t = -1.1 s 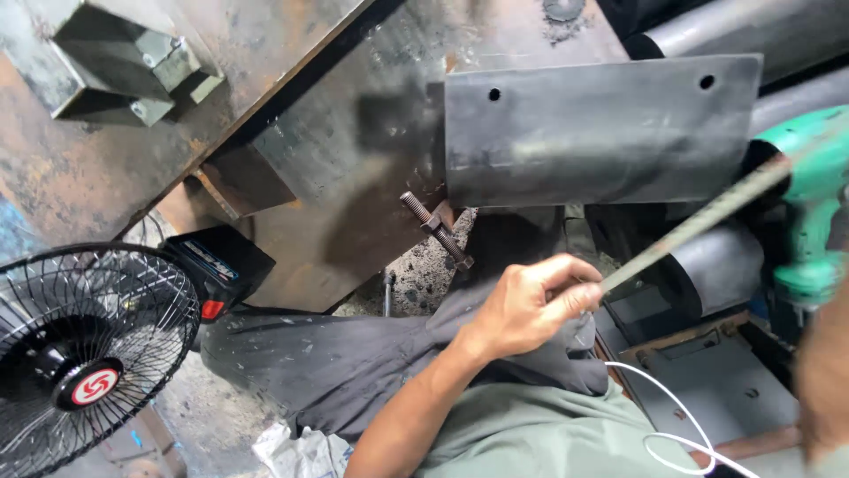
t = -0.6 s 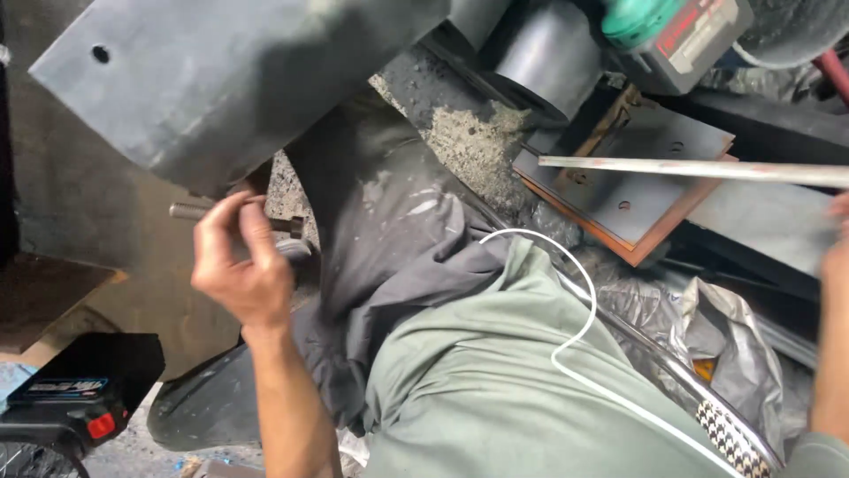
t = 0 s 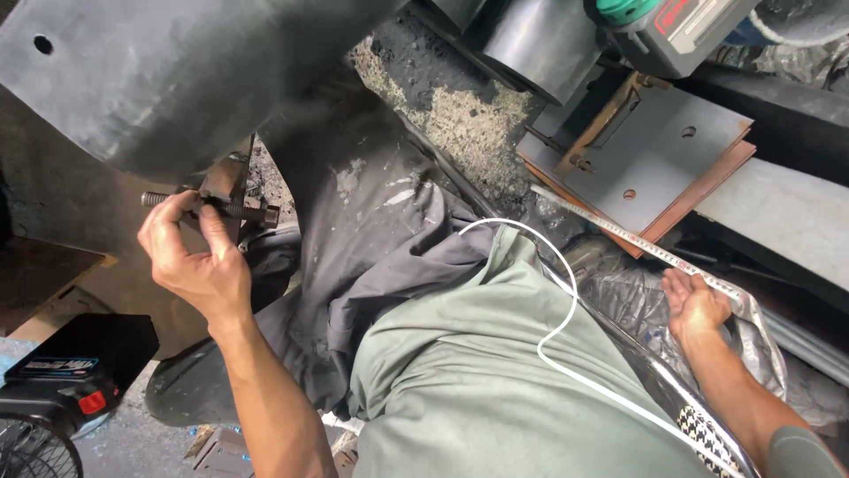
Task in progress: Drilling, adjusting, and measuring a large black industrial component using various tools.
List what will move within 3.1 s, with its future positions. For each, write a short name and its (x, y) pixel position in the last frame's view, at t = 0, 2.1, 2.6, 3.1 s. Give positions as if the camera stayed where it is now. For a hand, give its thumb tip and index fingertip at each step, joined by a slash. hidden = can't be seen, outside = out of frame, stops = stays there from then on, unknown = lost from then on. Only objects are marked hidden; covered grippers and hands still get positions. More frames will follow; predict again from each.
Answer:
black rubber fender with drilled holes: (186, 69) (229, 113) hidden hidden
steel clamp bolt: (212, 206) (163, 282) (233, 239) (223, 245)
left hand: (209, 213)/(196, 200) (255, 271)/(180, 274) (293, 233)/(238, 234) (290, 233)/(233, 226)
right hand: (694, 275)/(695, 274) outside unknown

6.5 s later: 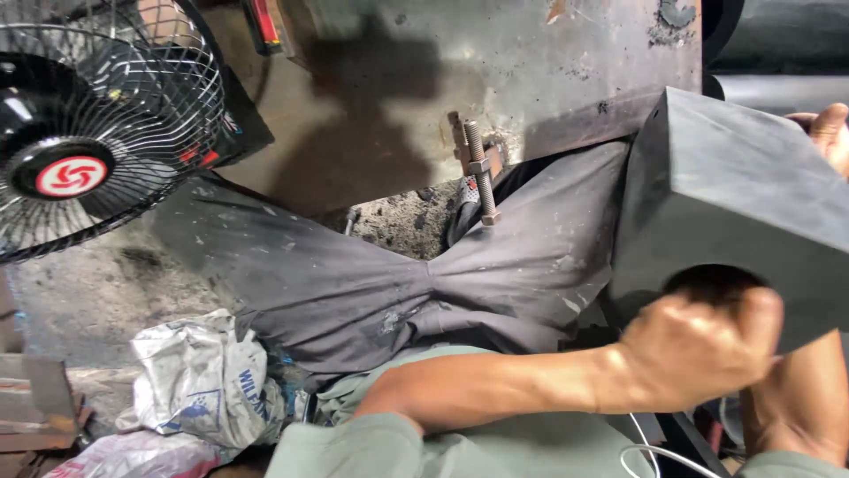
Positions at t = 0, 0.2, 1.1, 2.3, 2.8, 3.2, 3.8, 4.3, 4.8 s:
plain black rubber fender: (730, 212) (666, 208) (636, 174) (561, 166) (611, 230) (560, 229) (577, 242) (596, 224) (604, 236)
green cordless blower: (806, 298) (806, 298) (836, 231) (443, 240) (486, 148) (607, 108) (573, 96) (454, 114) (517, 163)
left hand: (760, 333)/(735, 302) (683, 342)/(629, 288) (578, 270)/(540, 231) (591, 285)/(596, 282) (580, 299)/(541, 237) (550, 300)/(509, 256) (468, 192)/(446, 171) (590, 307)/(547, 244) (587, 314)/(545, 247)

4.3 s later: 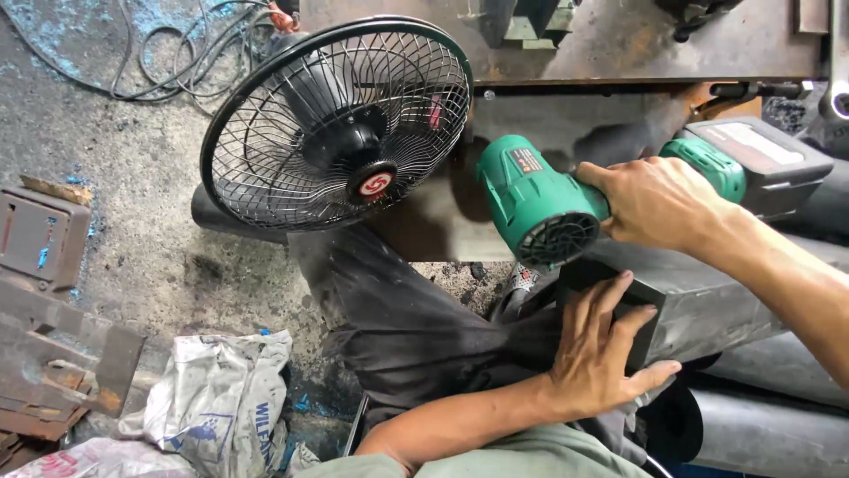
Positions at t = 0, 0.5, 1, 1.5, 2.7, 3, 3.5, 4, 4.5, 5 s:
plain black rubber fender: (690, 299) (699, 308) (692, 301) (702, 302) (713, 284) (731, 280) (741, 283) (705, 284) (667, 288) (670, 300)
green cordless blower: (584, 199) (617, 244) (723, 212) (708, 189) outside outside (816, 328) stops
left hand: (673, 370)/(645, 310) (670, 375)/(647, 310) (666, 374)/(642, 314) (665, 377)/(647, 318) (640, 354)/(587, 297) (664, 334)/(629, 304) (664, 323)/(627, 296) (647, 343)/(613, 284) (667, 356)/(653, 293) (638, 399)/(597, 336)
right hand: (613, 222)/(585, 176) (652, 259)/(604, 212) (730, 258)/(767, 250) (689, 227)/(717, 209) (828, 370)/(845, 386) (777, 373)/(846, 387) (819, 352)/outside (806, 283)/(765, 273) (806, 280)/(759, 274) (806, 289)/(765, 277)

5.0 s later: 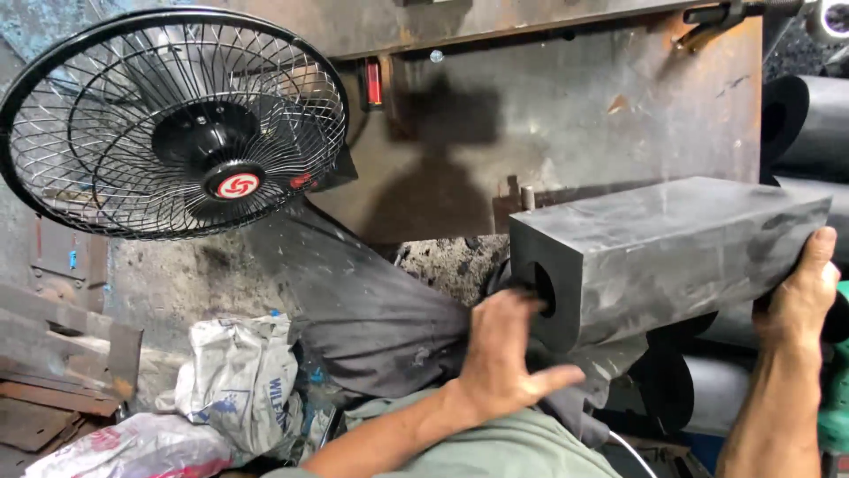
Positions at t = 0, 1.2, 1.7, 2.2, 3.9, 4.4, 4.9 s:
plain black rubber fender: (670, 259) (529, 137) (527, 117) (520, 113) (510, 88) (521, 48) (521, 48)
steel clamp bolt: (528, 199) (528, 199) (528, 199) (528, 199) (528, 199) (528, 199) (536, 225)
left hand: (575, 370)/(535, 305) (415, 172)/(405, 144) (440, 179)/(451, 175) (437, 136)/(452, 146) (437, 108)/(438, 112) outside outside
right hand: (833, 240)/(786, 227) (667, 93)/(639, 131) (569, 153)/(608, 122) (578, 104)/(615, 70) (569, 110)/(609, 81) (573, 237)/(555, 228) (546, 249)/(527, 249)

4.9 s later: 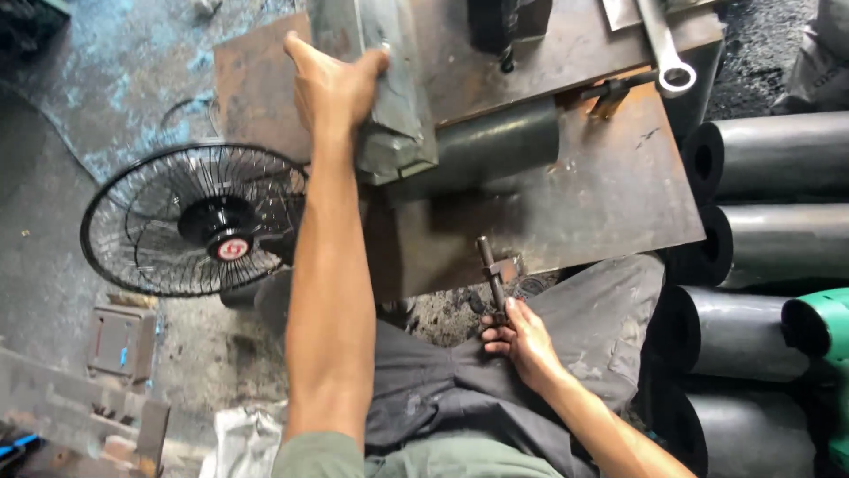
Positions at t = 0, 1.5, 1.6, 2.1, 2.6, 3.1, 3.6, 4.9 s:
gray metal channel jig: (381, 86) (486, 191) stops
steel clamp bolt: (492, 279) (479, 270) (481, 270) (480, 269) stops
left hand: (381, 54)/(285, 36) (456, 236)/(464, 187) (449, 233)/(465, 187) (450, 232)/(467, 186) (453, 237)/(466, 185) stops
right hand: (511, 301)/(497, 303) (518, 298)/(494, 310) (522, 299)/(505, 309) (524, 289)/(492, 307) (520, 286)/(488, 305) (518, 289)/(490, 308) (517, 295)/(489, 308) (511, 293)/(490, 308)

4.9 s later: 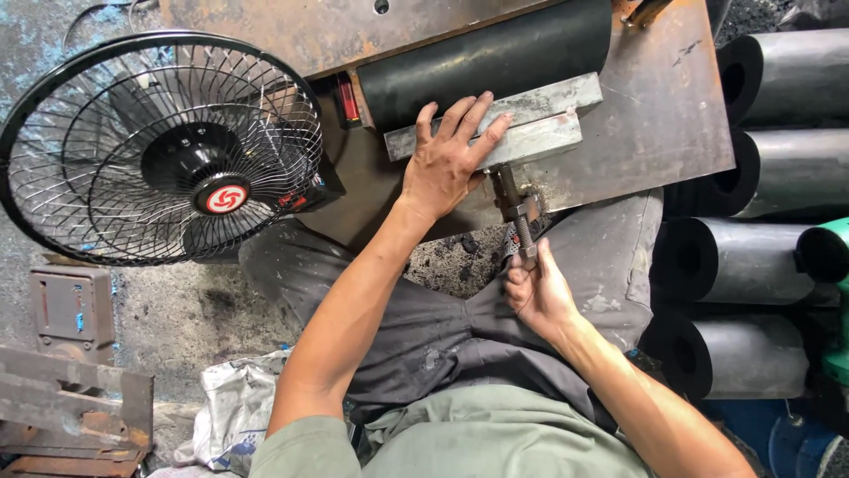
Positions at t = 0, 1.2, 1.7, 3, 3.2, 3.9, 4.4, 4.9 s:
gray metal channel jig: (511, 123) (512, 123) (509, 124) (500, 133) (505, 129) (500, 128) (507, 122) (480, 150)
large silver combination wrench: hidden hidden hidden (680, 44) (630, 229) (534, 219) (584, 198) (595, 199)
left hand: (481, 182)/(509, 117) (481, 183)/(509, 118) (485, 181)/(515, 110) (471, 185)/(509, 112) (483, 187)/(504, 112) (509, 164)/(499, 109) (543, 153)/(537, 88) (599, 106)/(599, 58)
right hand: (541, 243)/(518, 260) (544, 239)/(520, 249) (532, 223)/(527, 252) (671, 142)/(670, 145) (669, 293)/(673, 281) (596, 189)/(593, 161) (633, 179)/(646, 137) unknown

